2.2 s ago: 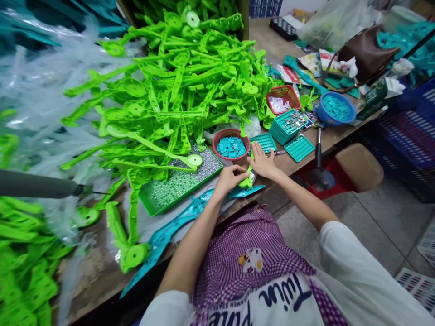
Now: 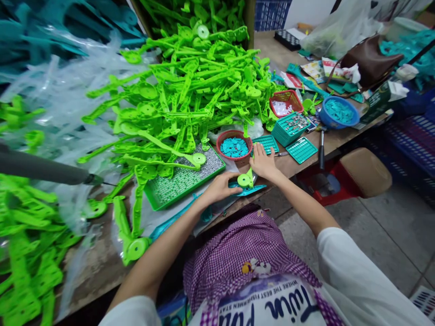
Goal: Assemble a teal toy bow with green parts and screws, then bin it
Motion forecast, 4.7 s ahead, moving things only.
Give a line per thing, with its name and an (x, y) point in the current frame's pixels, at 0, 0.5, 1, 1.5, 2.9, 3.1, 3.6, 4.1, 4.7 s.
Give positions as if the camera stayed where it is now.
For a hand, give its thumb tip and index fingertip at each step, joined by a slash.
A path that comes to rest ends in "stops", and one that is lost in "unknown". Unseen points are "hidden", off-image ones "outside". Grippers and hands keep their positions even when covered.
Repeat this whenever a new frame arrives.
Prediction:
green bow arm with round hub: (247, 177) (249, 174) (250, 172) (248, 170) (227, 178) (240, 171) (243, 170) (246, 167) (246, 168)
left hand: (243, 191)/(244, 175) (252, 181)/(250, 172) (253, 181)/(251, 170) (252, 182)/(253, 167) (253, 180)/(249, 174) (248, 184)/(248, 174) (243, 179)/(244, 178) stops
right hand: (252, 158)/(254, 145) (252, 158)/(255, 145) (254, 155)/(252, 147) (255, 150)/(252, 144) (231, 171)/(227, 165) (252, 181)/(248, 175) stops

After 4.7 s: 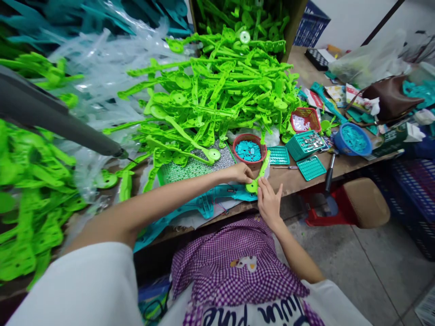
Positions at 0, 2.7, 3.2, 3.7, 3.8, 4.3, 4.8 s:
grey electric screwdriver: (48, 113) (187, 138) (189, 138) (225, 122) (271, 124) (297, 131) (294, 134)
green bow arm with round hub: (260, 175) (245, 173) (245, 173) (252, 168) (246, 185) (258, 178) (259, 182)
right hand: (259, 189)/(254, 181) (157, 141)/(169, 149) (164, 143)/(173, 153) (199, 127)/(198, 142) (246, 128)/(232, 132) (290, 131)/(275, 135) (291, 137)/(268, 134)

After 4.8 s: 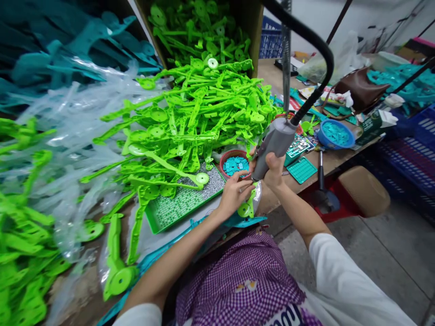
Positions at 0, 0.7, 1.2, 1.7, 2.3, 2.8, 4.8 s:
grey electric screwdriver: (274, 147) (267, 138) (260, 138) (257, 141) (178, 156) (186, 170) (267, 170)
green bow arm with round hub: (249, 201) (256, 190) (256, 189) (256, 188) (254, 182) (254, 182) (251, 203)
left hand: (253, 186)/(255, 183) (255, 197)/(257, 187) (254, 196)/(255, 187) (255, 197)/(256, 188) (243, 211)/(245, 203) (238, 211)/(241, 204) (243, 206)/(245, 196)
right hand: (268, 154)/(248, 152) (262, 141)/(257, 150) (253, 141)/(253, 151) (250, 145)/(252, 156) (171, 168)/(176, 178) (174, 179)/(179, 186) (262, 184)/(248, 175)

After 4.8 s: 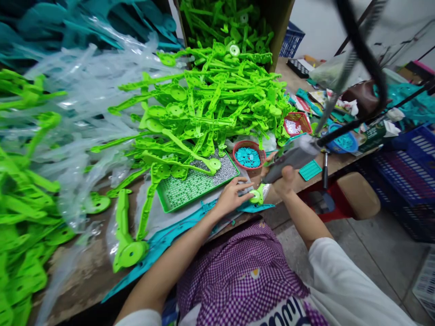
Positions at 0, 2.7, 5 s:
grey electric screwdriver: (292, 157) (208, 148) (236, 150)
green bow arm with round hub: (259, 193) (265, 180) (265, 180)
right hand: (290, 168)/(268, 162) (191, 154)/(191, 163) (231, 172)/(235, 151)

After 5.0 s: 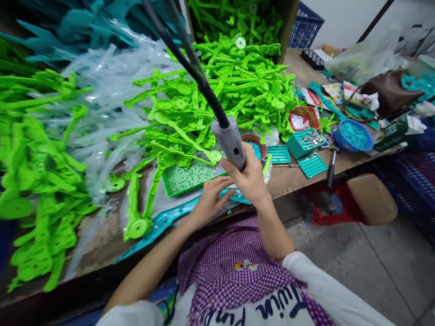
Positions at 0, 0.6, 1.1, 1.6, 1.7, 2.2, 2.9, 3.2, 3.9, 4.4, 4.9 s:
grey electric screwdriver: (230, 142) (205, 144) (204, 137) (188, 134) (188, 134) (101, 120) stops
right hand: (219, 161)/(225, 142) (200, 171)/(206, 159) (206, 171)/(208, 156) (193, 175)/(194, 156) (191, 174)/(192, 155) (220, 218)/(218, 208) (221, 224)/(216, 225) (213, 204)/(207, 203) (184, 208)/(181, 211) (200, 215)/(200, 205) (197, 197)/(200, 201)

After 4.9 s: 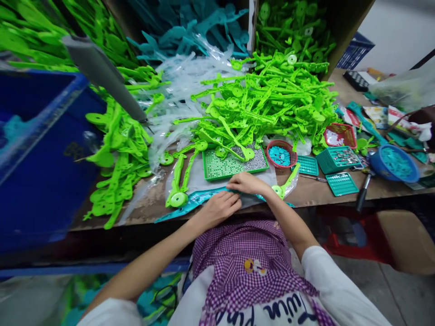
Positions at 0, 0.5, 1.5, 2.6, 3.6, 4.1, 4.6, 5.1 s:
left hand: (235, 203)/(240, 205) (235, 185)/(230, 188) (238, 189)/(240, 187) (239, 190)/(238, 187) (238, 192)/(240, 191) (238, 192)/(242, 192) stops
right hand: (229, 185)/(230, 189) (230, 199)/(231, 196) (242, 184)/(238, 182) (243, 186)/(239, 184) (241, 185)/(243, 187) (241, 184)/(242, 186) (241, 184)/(241, 186) (241, 189)/(241, 187)

